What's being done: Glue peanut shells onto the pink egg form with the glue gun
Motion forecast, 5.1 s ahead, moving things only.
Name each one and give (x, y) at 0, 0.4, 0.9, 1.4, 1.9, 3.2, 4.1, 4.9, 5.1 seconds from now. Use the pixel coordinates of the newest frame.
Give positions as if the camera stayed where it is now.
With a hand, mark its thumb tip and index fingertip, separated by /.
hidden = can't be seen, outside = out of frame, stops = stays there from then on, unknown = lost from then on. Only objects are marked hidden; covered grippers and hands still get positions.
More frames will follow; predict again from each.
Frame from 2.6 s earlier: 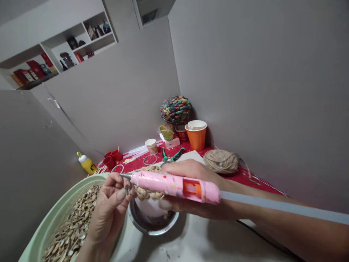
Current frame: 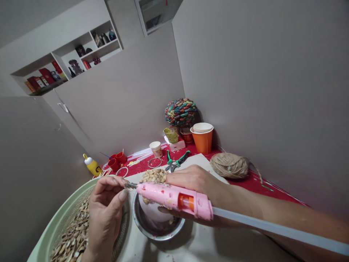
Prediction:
pink hot glue gun: (173, 199) (174, 199) (174, 200) (174, 201) (173, 201) (173, 198) (171, 199) (185, 167) (187, 168)
left hand: (125, 190)/(116, 186) (125, 190)/(116, 186) (121, 189)/(113, 185) (121, 187)/(113, 183) (125, 187)/(118, 183) (119, 186)/(111, 182) (117, 185)/(108, 181) unknown
right hand: (164, 207)/(179, 199) (165, 205)/(180, 200) (165, 206)/(181, 200) (167, 205)/(183, 201) (166, 206)/(181, 201) (166, 202)/(183, 199) (170, 195)/(182, 198) (193, 174)/(190, 166) (197, 175)/(193, 167)

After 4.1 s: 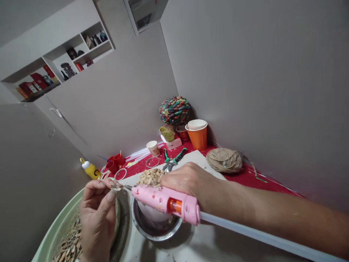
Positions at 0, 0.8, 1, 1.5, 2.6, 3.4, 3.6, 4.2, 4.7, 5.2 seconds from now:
pink hot glue gun: (165, 202) (182, 165) (184, 166) hidden (189, 166) stops
peanut shell piece: (116, 187) (121, 191) (122, 192) (124, 194) (152, 198) (152, 200) (152, 199) (152, 203) hidden hidden
right hand: (165, 197)/(177, 199) (190, 172)/(187, 164) (194, 172)/(190, 165) (143, 168)/(140, 163) (142, 179)/(146, 181) (142, 180)/(147, 181) (142, 179)/(146, 180) (143, 182)/(145, 181) (148, 185)/(140, 165) (157, 196)/(140, 168)

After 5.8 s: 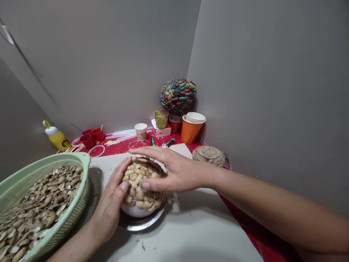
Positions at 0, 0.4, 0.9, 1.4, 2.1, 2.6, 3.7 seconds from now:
left hand: (125, 180)/(130, 160) (124, 181)/(129, 161) (136, 189)/(132, 160) (136, 186)/(133, 161) (135, 187)/(133, 161) (137, 187)/(133, 162) (113, 181)/(126, 159)
right hand: (142, 187)/(129, 154) (139, 193)/(128, 164) (142, 190)/(129, 162) (145, 188)/(130, 165) (146, 187)/(130, 165) (146, 183)/(130, 161) (144, 188)/(130, 165)

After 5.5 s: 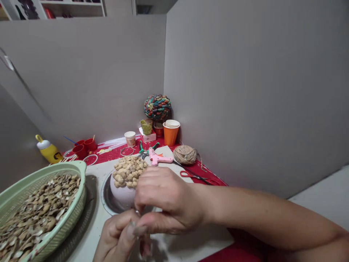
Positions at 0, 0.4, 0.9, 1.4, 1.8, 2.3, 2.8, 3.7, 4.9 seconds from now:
left hand: (133, 224)/(148, 249) (145, 242)/outside outside outside outside/(165, 244) (148, 238)/(165, 227) unknown
right hand: (139, 235)/(145, 218) outside (214, 211)/(202, 217) (148, 258)/(157, 249) outside (211, 198)/(206, 219) (162, 231)/(161, 239) (142, 210)/(146, 210) (159, 177)/(161, 184)

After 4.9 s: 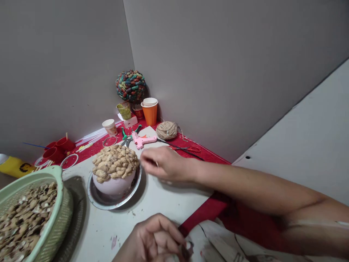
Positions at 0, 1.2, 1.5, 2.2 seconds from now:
pink hot glue gun: (142, 140) (146, 109) (148, 107) (123, 129)
right hand: (142, 161)/(146, 167) (147, 117)/(143, 104) (132, 109)/(131, 120) (115, 138)/(113, 139)

